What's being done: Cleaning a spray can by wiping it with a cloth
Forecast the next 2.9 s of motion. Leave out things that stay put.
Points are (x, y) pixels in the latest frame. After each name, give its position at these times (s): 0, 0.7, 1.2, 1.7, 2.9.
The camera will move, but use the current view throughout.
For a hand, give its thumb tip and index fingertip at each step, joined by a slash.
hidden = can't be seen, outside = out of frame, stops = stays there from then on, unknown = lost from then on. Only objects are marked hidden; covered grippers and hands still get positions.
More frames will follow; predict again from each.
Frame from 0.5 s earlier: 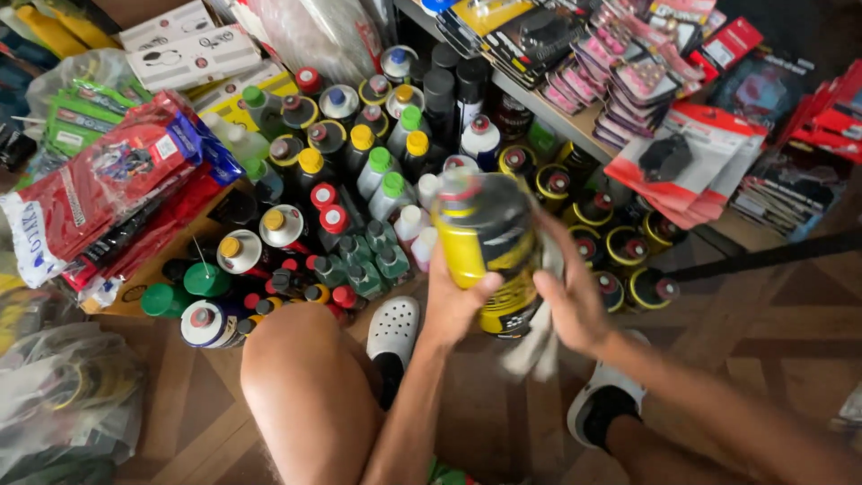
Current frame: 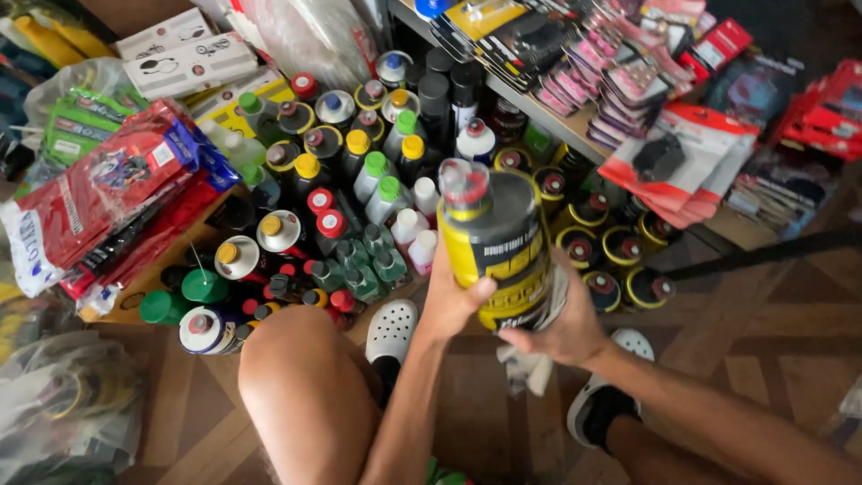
yellow and black spray can: (496, 249) (472, 253) (498, 224) (476, 239) (513, 274)
white wiping cloth: (539, 337) (534, 268) (547, 295) (534, 249) (568, 240)
left hand: (502, 279)/(461, 203) (483, 272)/(464, 234) (552, 269)/(460, 196) (490, 276)/(461, 223) (542, 310)/(501, 239)
right hand: (492, 342)/(521, 246) (512, 316)/(520, 243) (497, 314)/(538, 231) (509, 329)/(513, 255) (531, 302)/(551, 214)

